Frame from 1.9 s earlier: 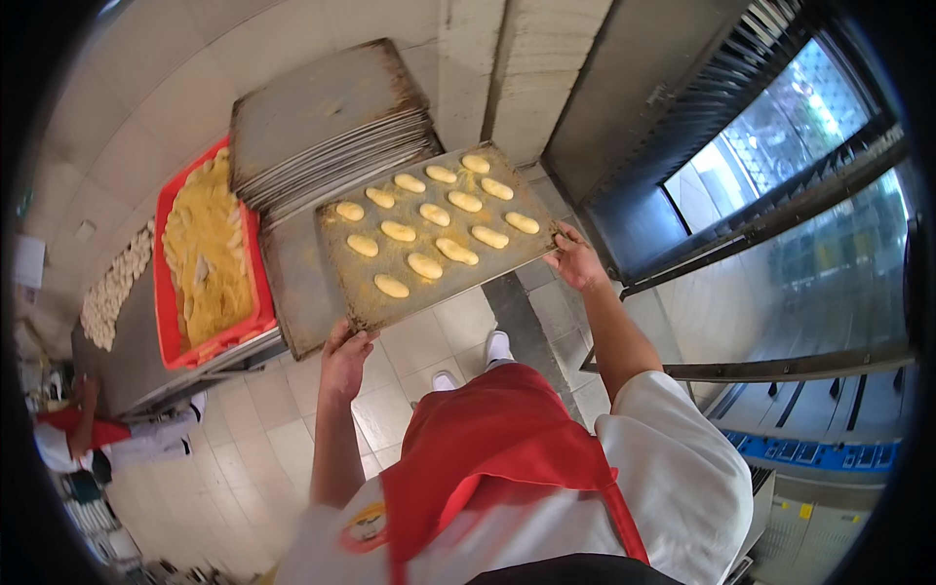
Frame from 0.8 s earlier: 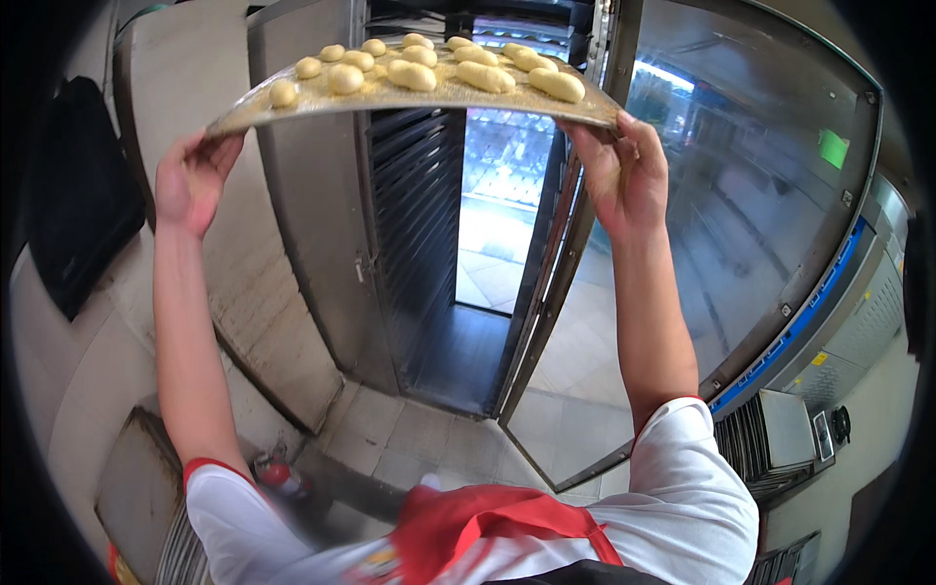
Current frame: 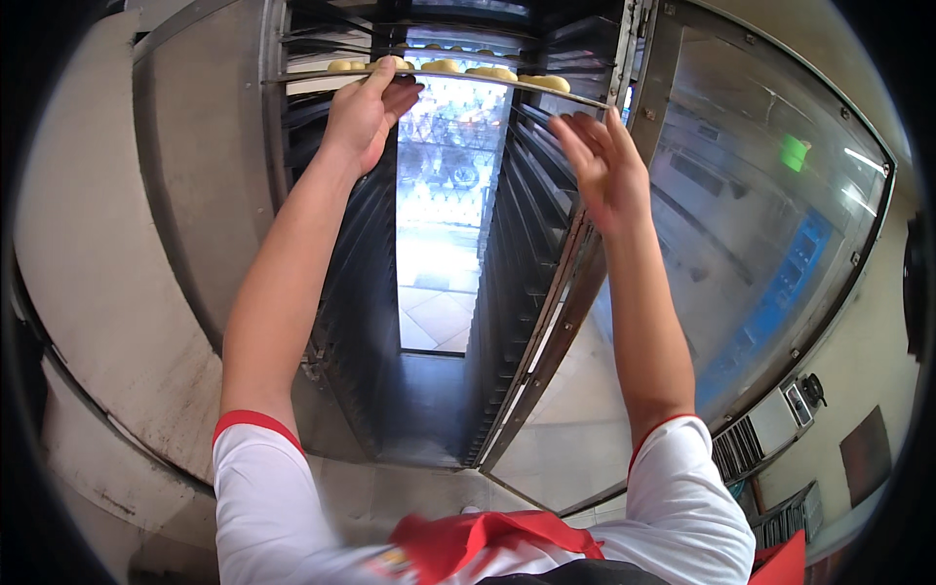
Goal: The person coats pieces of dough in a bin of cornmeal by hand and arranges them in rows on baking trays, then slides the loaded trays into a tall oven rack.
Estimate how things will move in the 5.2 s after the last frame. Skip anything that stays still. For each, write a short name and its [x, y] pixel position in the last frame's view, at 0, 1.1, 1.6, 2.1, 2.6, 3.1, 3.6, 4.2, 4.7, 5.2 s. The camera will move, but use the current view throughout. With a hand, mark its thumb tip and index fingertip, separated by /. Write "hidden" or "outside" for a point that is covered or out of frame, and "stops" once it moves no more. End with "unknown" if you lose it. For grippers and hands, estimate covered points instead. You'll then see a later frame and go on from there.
left hand: [379, 61]/[397, 69] [423, 83]/[420, 89] [443, 422]/[444, 426] outside unknown
right hand: [614, 115]/[582, 112] [648, 397]/[660, 375] [609, 447]/[613, 427] [529, 556]/[517, 540] unknown

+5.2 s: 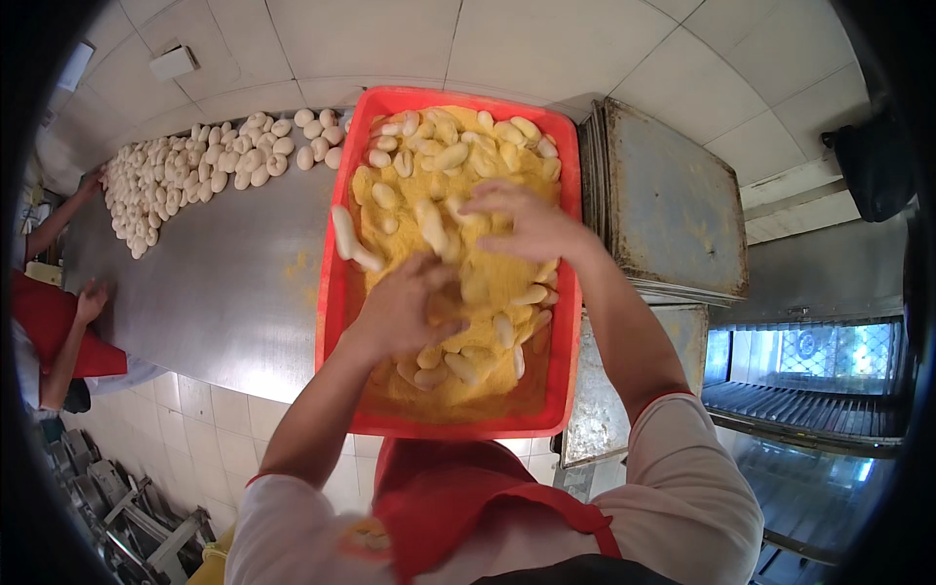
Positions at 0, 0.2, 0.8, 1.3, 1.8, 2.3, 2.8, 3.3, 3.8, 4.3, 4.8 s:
handful of dough pieces: hidden hidden hidden [389, 257] [370, 260] [430, 321] [602, 333] [640, 330] [628, 334] stops
handful of dough pieces: hidden hidden hidden [455, 207] [497, 303] [556, 333] [598, 312] [647, 312] [657, 315] [647, 330] [679, 328]
handful of dough pieces: hidden hidden hidden hidden hidden hidden hidden hidden hidden [440, 356] [384, 337]
left hand: [454, 300]/[440, 251] [420, 220]/[403, 186] [394, 327]/[402, 302] [391, 265]/[387, 251] [393, 283]/[385, 260] [427, 296]/[428, 280] [597, 326]/[583, 309] [643, 326]/[626, 315] [592, 331]/[583, 319] [479, 351]/[455, 321] [415, 365]/[405, 347]
right hand: [480, 222]/[469, 187] [468, 149]/[479, 126] [491, 324]/[474, 301] [437, 223]/[453, 199] [481, 327]/[499, 304] [558, 351]/[558, 331] [622, 337]/[626, 318] [663, 334]/[669, 321] [673, 334]/[677, 316] [658, 346]/[663, 329] [505, 336]/[521, 324]

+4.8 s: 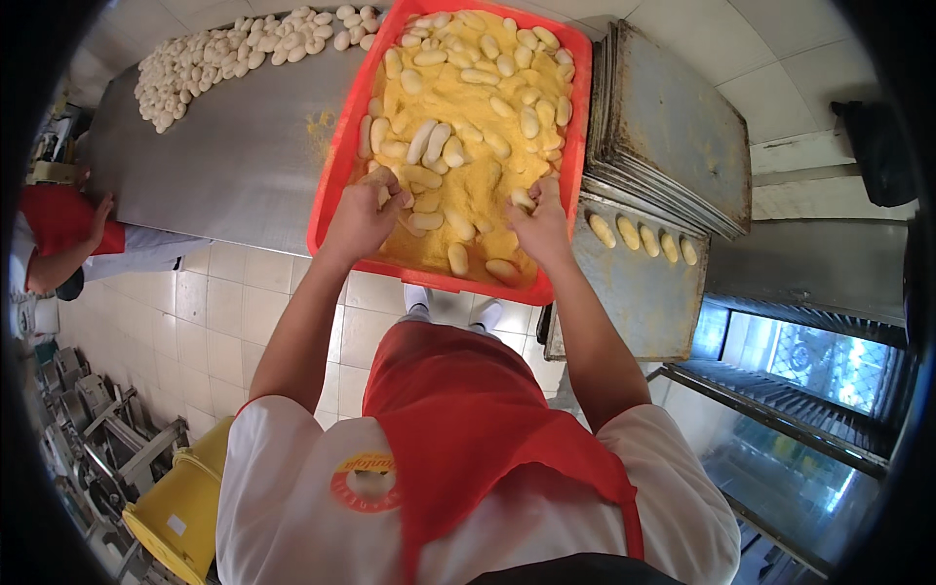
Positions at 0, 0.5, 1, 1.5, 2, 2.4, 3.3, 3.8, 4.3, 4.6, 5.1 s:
handful of dough pieces: [386, 190] [378, 200] [386, 183] [601, 274] [643, 284] [630, 275] stops
handful of dough pieces: [522, 200] [501, 227] [476, 223] [654, 275] [673, 278] [681, 288] stops
handful of dough pieces: hidden hidden hidden hidden hidden hidden hidden [437, 207] [391, 214] [441, 244] [579, 324]
handful of dough pieces: hidden hidden hidden hidden hidden hidden hidden [496, 173] [493, 170] [529, 215] [626, 328]
left hand: [412, 215]/[405, 197] [387, 203]/[385, 186] [391, 191]/[401, 168] [598, 267]/[590, 252] [644, 277]/[635, 266] [626, 277]/[617, 265] [452, 250]/[431, 228] [436, 224]/[424, 199] [393, 201]/[399, 184] [452, 237]/[455, 222] [585, 323]/[573, 308]
right hand: [503, 205]/[521, 197] [482, 241]/[496, 219] [474, 232]/[491, 215] [644, 283]/[642, 266] [664, 286]/[669, 272] [670, 296]/[675, 279] [526, 269]/[529, 265] [487, 181]/[505, 168] [487, 192]/[495, 162] [522, 231]/[533, 214] [624, 343]/[636, 321]

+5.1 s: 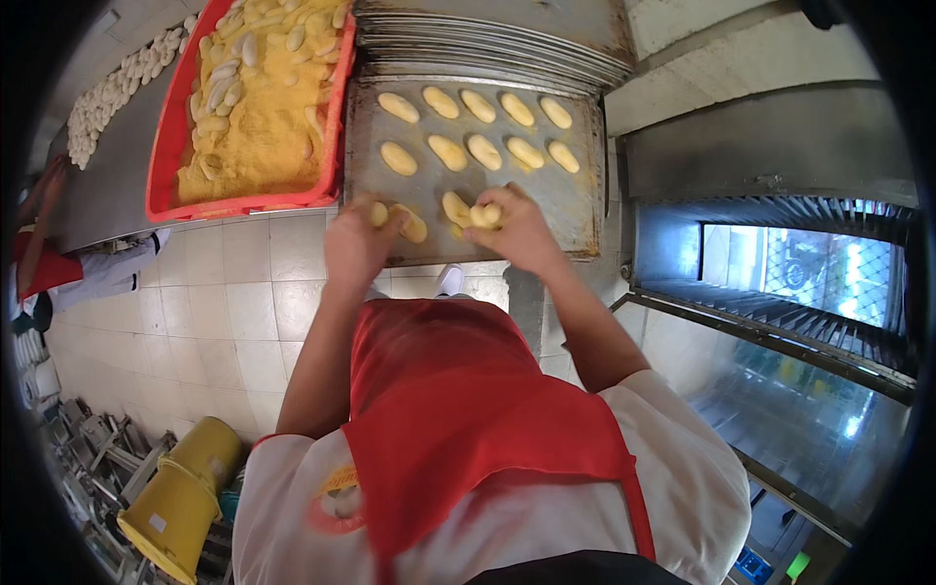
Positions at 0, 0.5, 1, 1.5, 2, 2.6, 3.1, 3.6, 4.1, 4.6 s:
metal baking tray: [471, 168] [471, 168] [471, 168] [470, 165] [484, 175] [821, 311] [890, 296] [882, 284] [885, 293] hidden
handful of dough pieces: [395, 219] [443, 211] [446, 217] hidden hidden hidden hidden hidden hidden hidden
handful of dough pieces: [471, 214] [549, 197] [558, 208] hidden hidden hidden hidden hidden hidden hidden
left hand: [401, 217]/[387, 203] [481, 206]/[471, 188] [415, 171]/[388, 157] [348, 242]/[340, 223] [332, 234]/[332, 204] [775, 234]/[776, 201] [899, 189]/[898, 195] [895, 198]/[889, 208] [809, 224]/[800, 233] [689, 251]/[680, 250]
right hand: [473, 234]/[485, 203] [539, 213]/[542, 191] [554, 221]/[567, 207] [574, 244]/[586, 234] [585, 265]/[586, 244] [797, 378]/[805, 349] [890, 345]/[891, 327] [892, 307]/[890, 304] [879, 305]/[875, 304] [760, 256]/[756, 250]

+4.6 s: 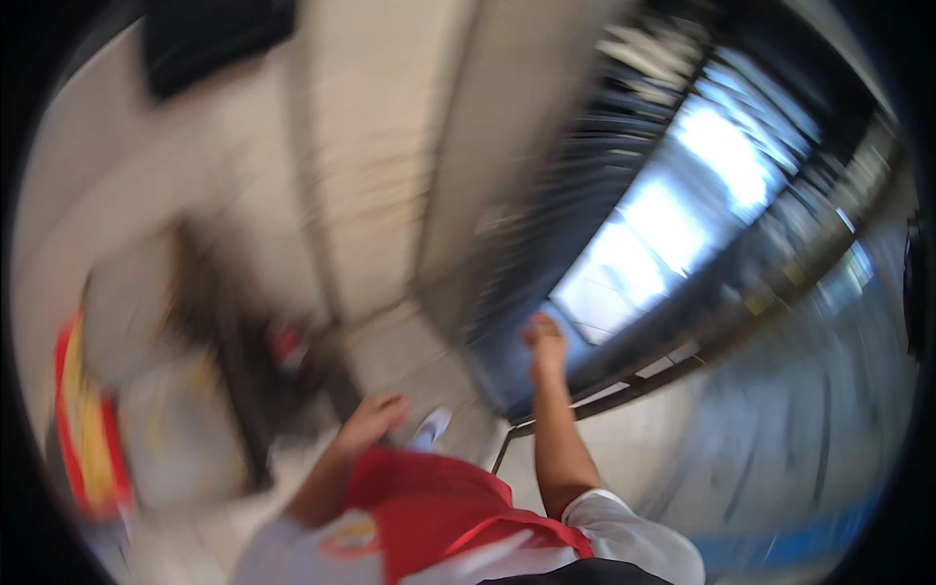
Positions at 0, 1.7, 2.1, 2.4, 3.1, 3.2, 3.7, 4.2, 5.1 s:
handful of dough pieces: hidden hidden hidden [86, 425] [66, 417] [82, 441] [86, 413] [130, 392] [141, 383]
handful of dough pieces: hidden hidden hidden [80, 404] [106, 417] [99, 411] [104, 382] [165, 360] [186, 354]
left hand: [405, 403]/[409, 405] [87, 401]/[83, 384] [78, 434]/[74, 416] [91, 436]/[86, 422] [72, 423]/[73, 418] [82, 447]/[80, 436] [83, 405]/[87, 397] [131, 381]/[135, 376] [139, 383]/[134, 375]
right hand: [539, 319]/[536, 314] [85, 390]/[85, 367] [94, 411]/[96, 402] [87, 404]/[93, 400] [112, 423]/[114, 404] [105, 422]/[110, 406] [109, 389]/[114, 379] [166, 371]/[177, 359] [192, 356]/[191, 345]

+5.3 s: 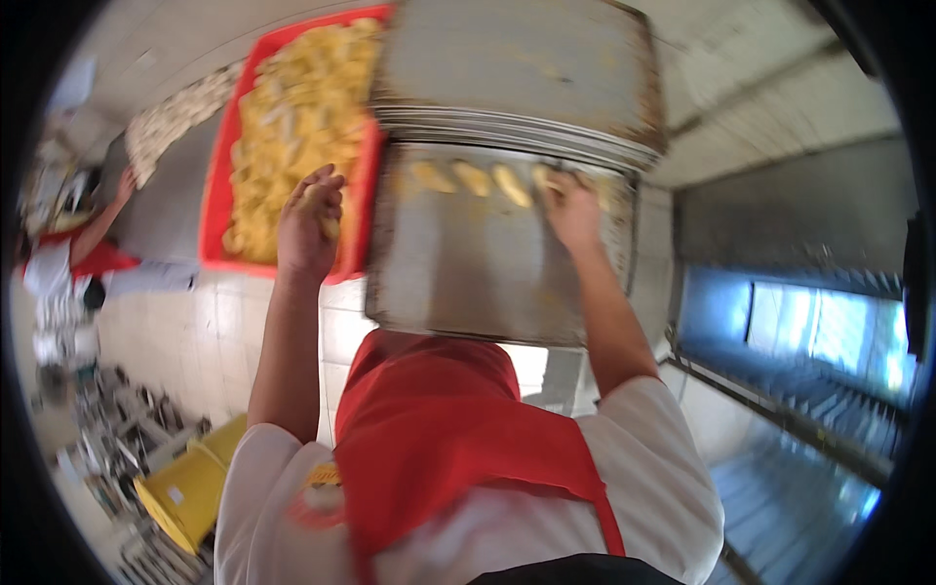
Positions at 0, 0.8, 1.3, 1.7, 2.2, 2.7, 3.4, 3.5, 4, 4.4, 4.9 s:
handful of dough pieces: [550, 181] [578, 188] stops
handful of dough pieces: [329, 222] [288, 211] [240, 220] [354, 234] [447, 231] [552, 239] [507, 235] stops
handful of dough pieces: hidden [327, 169] [340, 210] [440, 207] [555, 233] [605, 234] [592, 245] stops
handful of dough pieces: hidden hidden hidden hidden hidden hidden [264, 226] [264, 223] [268, 228] [241, 181] [245, 210]
handful of dough pieces: hidden hidden hidden hidden hidden hidden hidden [332, 233] [331, 210] [306, 179] [399, 223]
left hand: [323, 180]/[330, 171] [272, 222]/[272, 202] [220, 207]/[228, 195] [339, 225]/[350, 212] [458, 228]/[455, 220] [557, 248]/[558, 234] [266, 228]/[259, 217] [267, 229]/[258, 219] [267, 231]/[265, 217] [248, 182]/[253, 178] [252, 208]/[257, 191]
right hand: [548, 191]/[555, 177] [317, 180]/[328, 165] [340, 216]/[345, 194] [426, 216]/[437, 195] [538, 243]/[545, 226] [597, 250]/[610, 230] [357, 223]/[362, 216] [338, 238]/[358, 235] [326, 217]/[338, 204] [297, 197]/[317, 180] [390, 220]/[398, 209]

